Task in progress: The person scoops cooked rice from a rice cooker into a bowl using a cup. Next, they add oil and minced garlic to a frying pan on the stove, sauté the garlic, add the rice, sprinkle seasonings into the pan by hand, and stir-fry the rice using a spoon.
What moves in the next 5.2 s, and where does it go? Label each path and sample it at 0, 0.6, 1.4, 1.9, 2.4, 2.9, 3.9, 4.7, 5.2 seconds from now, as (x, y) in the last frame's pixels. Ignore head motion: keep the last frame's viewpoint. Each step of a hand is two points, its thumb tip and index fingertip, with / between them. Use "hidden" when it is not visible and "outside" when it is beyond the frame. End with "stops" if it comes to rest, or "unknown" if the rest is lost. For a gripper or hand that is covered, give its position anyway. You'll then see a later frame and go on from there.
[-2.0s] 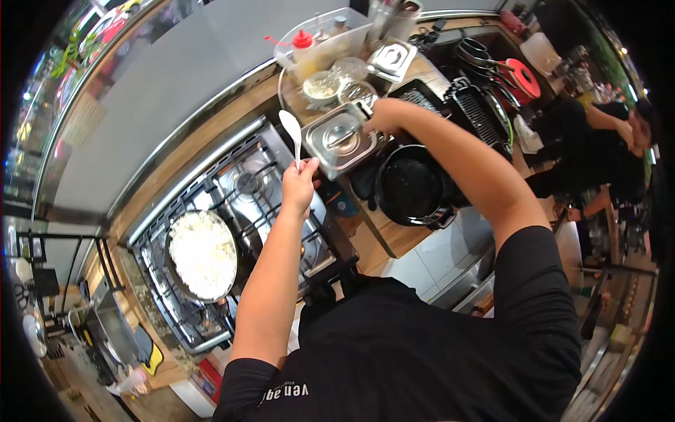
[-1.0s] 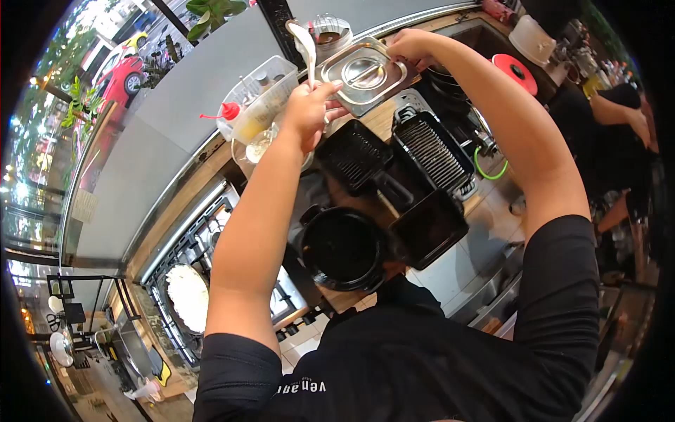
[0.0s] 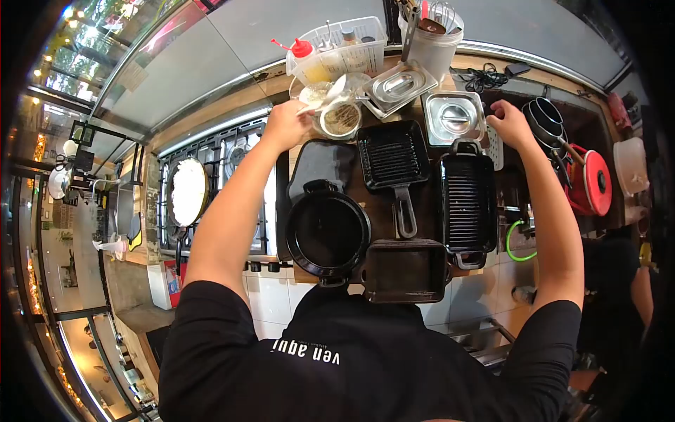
white plastic serving spoon: (326, 97) (311, 127) (278, 58) (215, 198) (194, 269) (156, 274) (148, 258) (161, 242) (152, 248)
left hand: (314, 121)/(313, 114) (297, 128)/(297, 122) (272, 95)/(273, 83) (212, 208)/(212, 204) (194, 279)/(193, 275) (159, 281)/(157, 281) (150, 265)/(149, 265) (164, 251)/(161, 246) (153, 255)/(152, 253)
right hand: (489, 119)/(493, 113) (407, 142)/(401, 132) (367, 62)/(373, 59) (333, 136)/(338, 130) (275, 114)/(282, 112) (148, 189)/(151, 184) (154, 192)/(159, 187) (323, 126)/(331, 124) (191, 173)/(196, 168)

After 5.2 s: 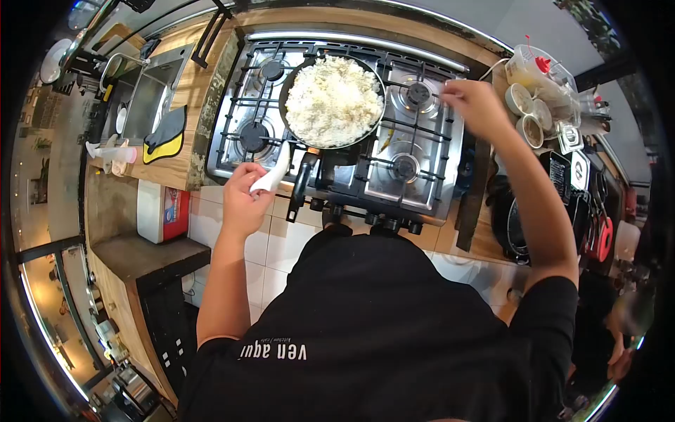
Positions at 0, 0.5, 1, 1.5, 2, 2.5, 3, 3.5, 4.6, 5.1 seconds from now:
white plastic serving spoon: (274, 172) (216, 167) (263, 144) (337, 151) (335, 161) (257, 150) (228, 140) (294, 128) (261, 142) (214, 150)
left hand: (272, 186)/(269, 181) (219, 182)/(215, 183) (268, 161)/(264, 160) (341, 166)/(337, 159) (335, 171)/(329, 163) (258, 162)/(256, 158) (230, 156)/(226, 153) (298, 146)/(294, 147) (266, 158)/(261, 151) (221, 161)/(220, 156)
right hand: (448, 97)/(448, 94) (342, 68)/(346, 67) (372, 102)/(371, 95) (544, 117)/(543, 115) (536, 108)/(538, 109) (393, 40)/(396, 43) (334, 57)/(332, 51) (454, 86)/(446, 75) (443, 61)/(442, 59) (332, 80)/(334, 71)

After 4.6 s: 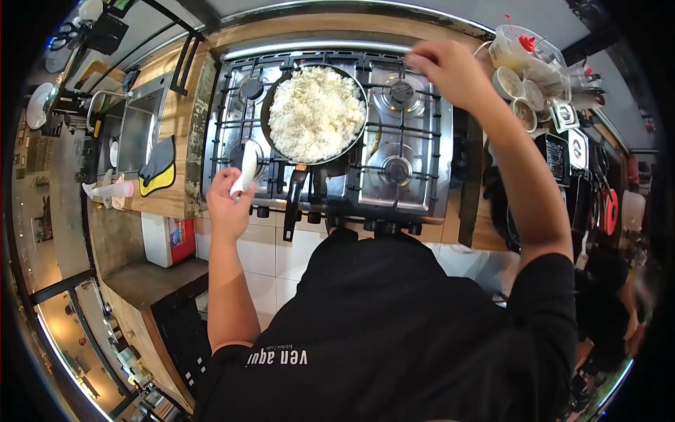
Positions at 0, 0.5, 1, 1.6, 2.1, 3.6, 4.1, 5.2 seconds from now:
white plastic serving spoon: (246, 170) (204, 181) (342, 179) (471, 265) (471, 271) (461, 270) (420, 242) (107, 234)
black frying pan with rice: (315, 115) (315, 115) (315, 115) (321, 111) (322, 125) (320, 101) (314, 113) (310, 111)
left hand: (253, 185)/(247, 179) (211, 192)/(210, 186) (308, 212)/(296, 194) (322, 215)/(320, 222) (321, 237)/(313, 251) (324, 201)/(319, 213) (314, 210)/(303, 200) (119, 249)/(119, 246)
right hand: (416, 61)/(416, 58) (306, 96)/(308, 86) (339, 185)/(324, 187) (462, 273)/(446, 272) (460, 279)/(445, 282) (452, 281)/(439, 283) (405, 255)/(393, 242) (152, 208)/(154, 201)

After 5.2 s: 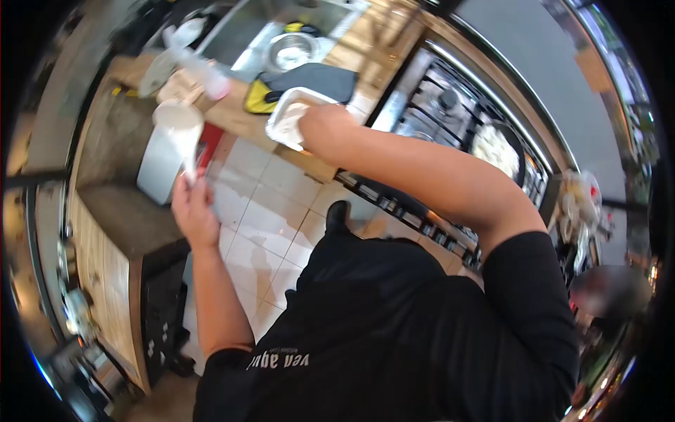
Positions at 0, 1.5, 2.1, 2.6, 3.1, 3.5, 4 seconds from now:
white plastic serving spoon: (185, 137) (368, 82) (278, 97) (233, 120) (218, 130) (207, 129) (382, 86)
left hand: (201, 177)/(202, 171) (358, 141)/(360, 129) (286, 157)/(289, 149) (241, 172)/(239, 163) (229, 181)/(226, 173) (225, 176)/(221, 168) (352, 120)/(360, 126)
right hand: (312, 146)/(317, 137) (542, 166)/(542, 161) (518, 160)/(521, 158) (497, 140)/(494, 125) (322, 143)/(321, 129) (426, 119)/(418, 111) (522, 152)/(527, 154)

